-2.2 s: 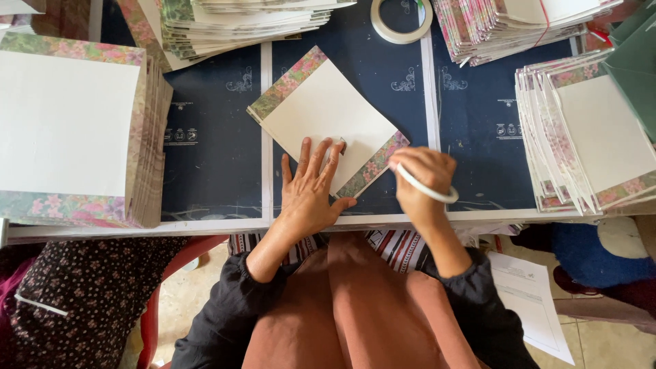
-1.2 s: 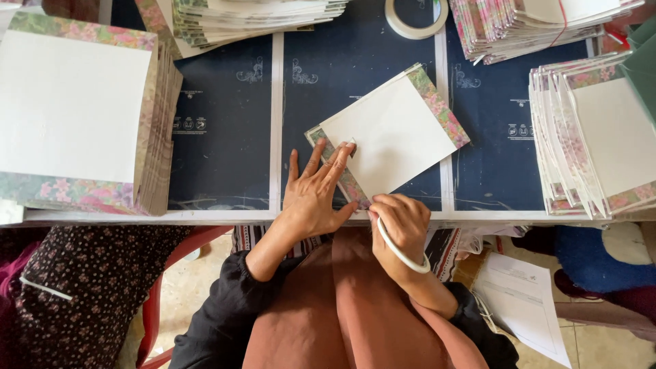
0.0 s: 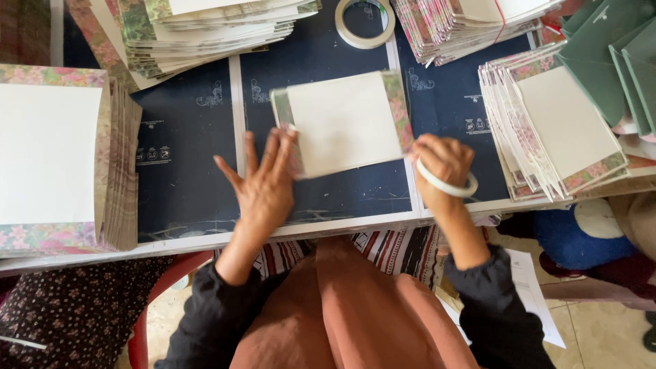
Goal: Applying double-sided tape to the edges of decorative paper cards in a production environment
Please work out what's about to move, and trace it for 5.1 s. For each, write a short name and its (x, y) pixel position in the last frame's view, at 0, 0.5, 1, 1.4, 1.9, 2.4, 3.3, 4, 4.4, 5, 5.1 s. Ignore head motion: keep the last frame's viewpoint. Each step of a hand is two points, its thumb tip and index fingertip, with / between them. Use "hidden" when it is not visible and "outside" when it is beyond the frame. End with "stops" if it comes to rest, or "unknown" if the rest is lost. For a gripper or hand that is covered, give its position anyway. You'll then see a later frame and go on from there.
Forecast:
white double-sided tape roll: (447, 179) (381, 247) (388, 228) (423, 176) (424, 206) (386, 232) (575, 153) (376, 233) (409, 216) (449, 179) (416, 209)
floral-bordered paper card: (341, 124) (315, 146) (314, 146) (314, 144) (315, 142) (371, 170) (571, 110) (564, 118) stops
floral-bordered paper card: hidden hidden hidden hidden hidden outside (283, 17) (353, 143) (352, 144) (352, 122) (343, 114)
left hand: (292, 174)/(295, 136) (331, 220)/(343, 177) (336, 220)/(338, 173) (340, 220)/(360, 177) (367, 169)/(379, 147) (283, 109)/(274, 61) (268, 77)/(297, 52) (335, 204)/(336, 150) (336, 223)/(339, 155) (306, 180)/(317, 136) (288, 152)/(295, 114)
right hand: (411, 155)/(412, 151) (346, 219)/(348, 217) (357, 199)/(354, 199) (393, 157)/(396, 153) (392, 167)/(391, 169) (360, 208)/(345, 187) (554, 154)/(560, 112) (342, 215)/(336, 216) (370, 191)/(372, 183) (412, 157)/(417, 147) (380, 183)/(388, 176)

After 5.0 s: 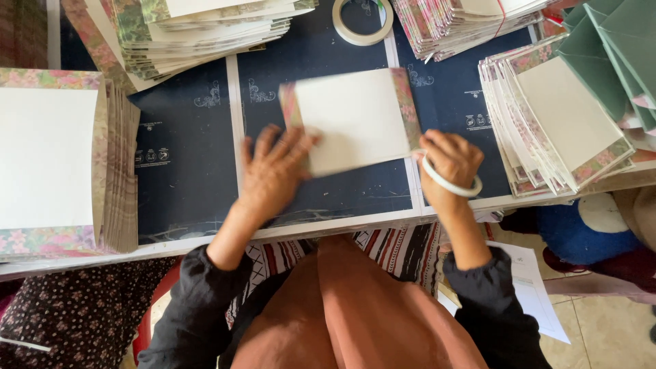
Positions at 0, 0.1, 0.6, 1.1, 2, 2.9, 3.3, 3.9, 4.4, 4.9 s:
white double-sided tape roll: (451, 177) (417, 208) (388, 223) (398, 195) (361, 252) (440, 168) (459, 148) (382, 237) (382, 228) (411, 173)
floral-bordered paper card: (352, 121) (342, 113) (319, 128) (318, 128) (351, 143) (350, 138) (349, 137) (304, 140) stops
left hand: (307, 180)/(316, 135) (288, 152)/(294, 114) (338, 202)/(330, 145) (347, 202)/(332, 147) (321, 206)/(311, 153) (338, 211)/(315, 156) (335, 209)/(330, 165) (331, 208)/(332, 157) stops
right hand: (413, 156)/(418, 146) (381, 183)/(389, 176) (349, 198)/(351, 195) (366, 173)/(363, 173) (320, 225)/(333, 221) (404, 148)/(403, 151) (426, 131)/(426, 125) (346, 210)/(346, 206) (345, 199)/(346, 201) (373, 156)/(374, 157)

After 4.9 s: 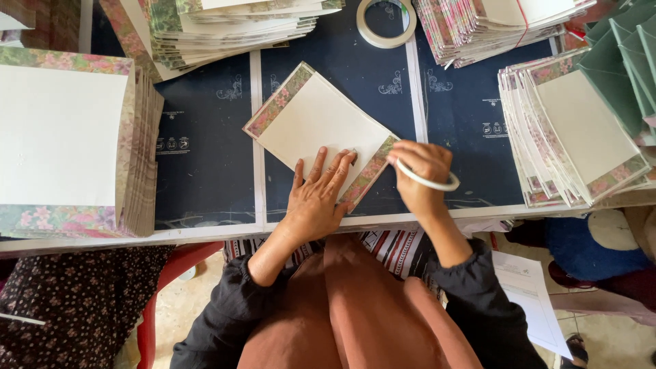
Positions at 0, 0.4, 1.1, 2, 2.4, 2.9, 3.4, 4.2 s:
white double-sided tape roll: (426, 176) (445, 154) (388, 223) (606, 171) outside (588, 306) (577, 167) (590, 164)
floral-bordered paper card: (322, 139) (324, 139) (383, 178) (566, 115) (594, 98) (466, 218) (578, 124) (590, 91)
floral-bordered paper card: hidden hidden outside outside (352, 103) (358, 109) (351, 109) (353, 113)
left hand: (349, 208)/(353, 156) (373, 184)/(388, 151) (333, 139)/(323, 88) (260, 22)/outside (335, 154)/(356, 128) (400, 177)/(435, 135) (350, 126)/(337, 65) (337, 116)/(323, 72)
right hand: (390, 157)/(390, 159) (412, 135)/(415, 129) (337, 242)/(344, 178) (590, 166)/(583, 119) (649, 178)/(648, 128) (528, 229)/(510, 218) (568, 136)/(574, 119) (589, 132)/(625, 102)

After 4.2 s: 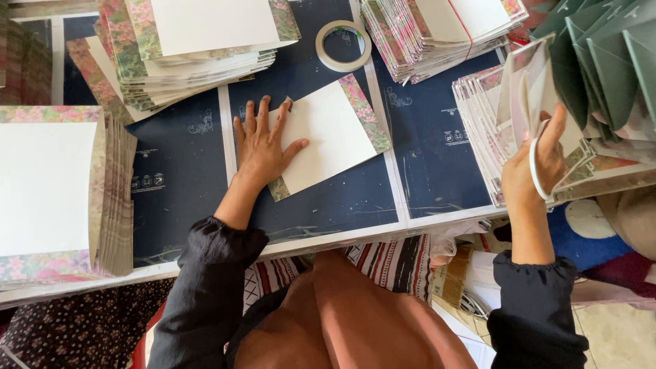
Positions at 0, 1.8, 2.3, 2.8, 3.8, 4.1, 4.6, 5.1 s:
white double-sided tape roll: (539, 164) (640, 193) hidden hidden (344, 245) (419, 203) (385, 237) (351, 245)
floral-bordered paper card: (531, 97) (526, 120) stops
floral-bordered paper card: (320, 135) (313, 132) (311, 147) (319, 167) (317, 169) (317, 169) (318, 147) (316, 151)
left hand: (305, 139)/(288, 101) (396, 111)/(400, 54) (302, 167)/(280, 117) (307, 182)/(285, 127) (287, 240)/(287, 167) (287, 240)/(290, 170) (257, 162)/(255, 127) (309, 222)/(306, 170)
right hand: (534, 134)/(557, 106) (606, 181)/(615, 195) unknown

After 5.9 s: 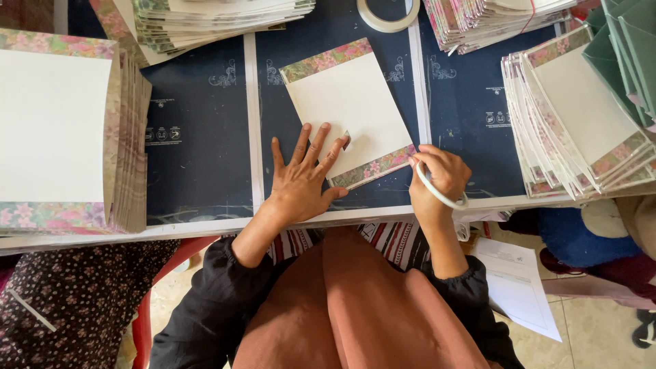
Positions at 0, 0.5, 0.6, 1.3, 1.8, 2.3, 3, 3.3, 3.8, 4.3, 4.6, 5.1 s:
white double-sided tape roll: (441, 187) (358, 243) (368, 240) (422, 194) (444, 185) (388, 237) (428, 169) (438, 158) (407, 216) (436, 230) outside (583, 156)
floral-bordered paper card: (347, 115) (355, 138) (350, 140) (350, 138) (352, 115) (323, 130) (324, 131) (322, 131) (343, 135) (416, 165) (624, 121) (602, 94)
floral-bordered paper card: hidden hidden hidden hidden hidden hidden hidden hidden outside outside outside (321, 32)
left hand: (348, 194)/(344, 137) (323, 191)/(331, 148) (322, 201)/(326, 156) (331, 207)/(324, 155) (281, 158)/(289, 124) (334, 203)/(351, 165) (341, 210)/(355, 161) (364, 184)/(384, 152) (299, 112)/(275, 59) (245, 5)/outside outside (310, 88)/(336, 64)
right hand: (411, 157)/(414, 155) (309, 232)/(328, 216) (324, 218)/(333, 210) (391, 168)/(392, 171) (415, 154)/(414, 158) (354, 207)/(357, 204) (399, 145)/(399, 146) (410, 136)/(414, 129) (355, 192)/(368, 175) (411, 205)/(389, 190) (646, 199)/(630, 168) (539, 135)/(576, 92)

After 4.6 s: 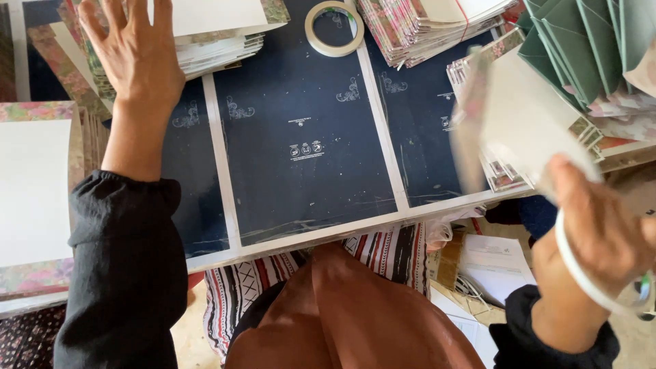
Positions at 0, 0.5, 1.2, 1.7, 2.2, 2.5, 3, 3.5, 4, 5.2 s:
white double-sided tape roll: (600, 266) (533, 148) (356, 235) (416, 186) (435, 176) (358, 242) (374, 220) (401, 184) (395, 203) (411, 170)
floral-bordered paper card: (523, 123) (528, 93) (487, 112) stops
floral-bordered paper card: (205, 10) (265, 70) (334, 146) (336, 146) (336, 136) (312, 131) (313, 133) (309, 132) (308, 123) (316, 151)
left hand: (148, 34)/outside (263, 120)/(282, 96) (310, 203)/(296, 150) (317, 223)/(310, 152) (301, 201)/(305, 148) (303, 184)/(314, 152) (325, 206)/(313, 157) (331, 200)/(315, 155) (281, 180)/(287, 145) (312, 222)/(292, 171)
right hand: (572, 185)/(557, 158) (491, 132)/(514, 91) (321, 219)/(315, 220) (384, 168)/(386, 169) (407, 153)/(408, 143) (312, 231)/(326, 214) (338, 196)/(341, 194) (369, 164)/(369, 164) (361, 183)/(363, 182) (378, 150)/(379, 154)

